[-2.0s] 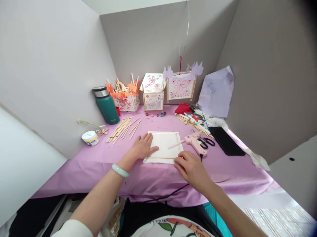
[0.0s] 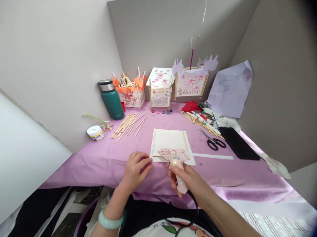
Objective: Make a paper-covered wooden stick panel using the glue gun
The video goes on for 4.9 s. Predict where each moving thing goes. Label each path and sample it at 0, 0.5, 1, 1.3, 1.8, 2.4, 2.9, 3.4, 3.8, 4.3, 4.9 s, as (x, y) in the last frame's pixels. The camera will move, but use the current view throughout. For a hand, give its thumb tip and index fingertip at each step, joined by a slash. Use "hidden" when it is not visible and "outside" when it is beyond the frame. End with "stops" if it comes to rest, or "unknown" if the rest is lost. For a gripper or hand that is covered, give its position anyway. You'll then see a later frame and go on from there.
pink glue gun: (176, 160) (168, 159) (168, 159) (170, 160) (177, 162) (189, 163) (200, 165) (212, 168) (214, 168) stops
right hand: (169, 164)/(167, 170) (162, 161)/(161, 170) (161, 162)/(161, 173) (163, 163)/(163, 173) (169, 163)/(170, 174) (182, 166)/(182, 176) (191, 167)/(193, 180) (202, 168)/(203, 182) (205, 169)/(206, 184) (204, 171)/(207, 186) (203, 169)/(204, 183)

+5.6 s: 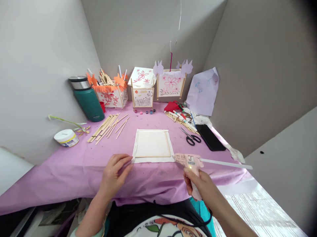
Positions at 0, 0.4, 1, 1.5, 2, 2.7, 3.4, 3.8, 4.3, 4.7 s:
pink glue gun: (192, 165) (183, 152) (134, 136) (111, 128) stops
left hand: (130, 164)/(133, 159) (175, 178)/(176, 167) unknown
right hand: (183, 166)/(186, 180) (181, 152)/(171, 152) (169, 162)/(166, 162) (160, 161)/(160, 162) (159, 156)/(159, 157) (157, 159)/(152, 156) (156, 160)/(151, 158) stops

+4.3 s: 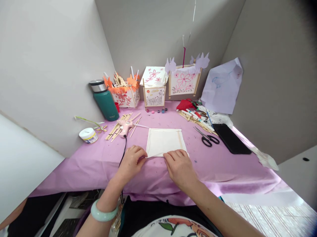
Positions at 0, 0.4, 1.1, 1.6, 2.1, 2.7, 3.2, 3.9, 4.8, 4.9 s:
left hand: (145, 157)/(147, 158) (145, 156)/(147, 157) (145, 157)/(147, 157) (145, 152)/(146, 154) (156, 156)/(161, 156) (163, 161)/(164, 158) (145, 152)/(151, 148) (159, 160)/(162, 157) (157, 129)/(156, 129) (153, 129)/(153, 130)
right hand: (167, 159)/(164, 158) (166, 159)/(164, 157) (166, 159)/(164, 158) (166, 159)/(165, 159) (165, 157)/(165, 159) (170, 160)/(168, 155) (177, 159)/(172, 152) (169, 160)/(166, 157) (209, 140)/(208, 140) (211, 142)/(211, 140)

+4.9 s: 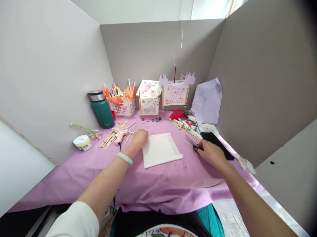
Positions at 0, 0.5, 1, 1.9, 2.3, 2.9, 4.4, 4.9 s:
black-handled scissors: (195, 146) (205, 179) (189, 195) (180, 187) (178, 182) (179, 181) (201, 155) (201, 155)
left hand: (147, 136)/(147, 137) (155, 149)/(157, 147) (171, 164)/(172, 167) (170, 163)/(172, 165) (170, 162)/(171, 165) (169, 161)/(171, 165) (158, 160)/(159, 158) (146, 146)/(147, 146)
right hand: (199, 148)/(200, 147) (208, 185)/(208, 182) (190, 197)/(184, 194) (187, 185)/(177, 188) (184, 179)/(176, 180) (183, 181)/(177, 183) (173, 167)/(170, 164) (178, 157)/(178, 152)

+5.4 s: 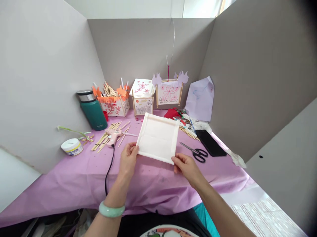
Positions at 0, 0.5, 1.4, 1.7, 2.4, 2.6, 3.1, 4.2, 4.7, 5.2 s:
white paper-covered stick panel: (158, 138) (158, 138) (156, 151) (156, 158) (154, 164) (154, 164) (156, 165) (156, 170) (158, 180) (155, 146)
left hand: (140, 146)/(138, 145) (141, 150)/(142, 152) (141, 148)/(139, 155) (139, 145)/(140, 151) (138, 142)/(140, 147) (138, 143)/(140, 144) (140, 144)/(141, 146) (144, 146)/(144, 150) (154, 154)/(152, 157) (135, 143)/(137, 146)
right hand: (172, 156)/(170, 160) (172, 153)/(173, 159) (173, 149)/(174, 156) (172, 147)/(173, 155) (170, 144)/(170, 151) (170, 144)/(171, 152) (171, 141)/(171, 149) (166, 145)/(169, 151) (163, 149)/(165, 153) (177, 138)/(171, 139)

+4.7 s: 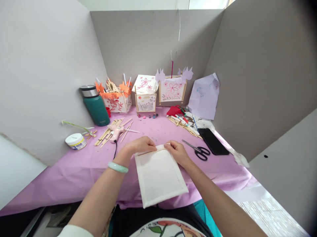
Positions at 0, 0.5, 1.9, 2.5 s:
white paper-covered stick panel: (159, 176) (157, 143) stops
left hand: (156, 150)/(154, 153) (138, 139)/(140, 142) (154, 155)/(155, 156) (152, 155)/(153, 157)
right hand: (165, 145)/(167, 150) (180, 135)/(174, 136) (157, 161)/(157, 161) (157, 159)/(156, 162)

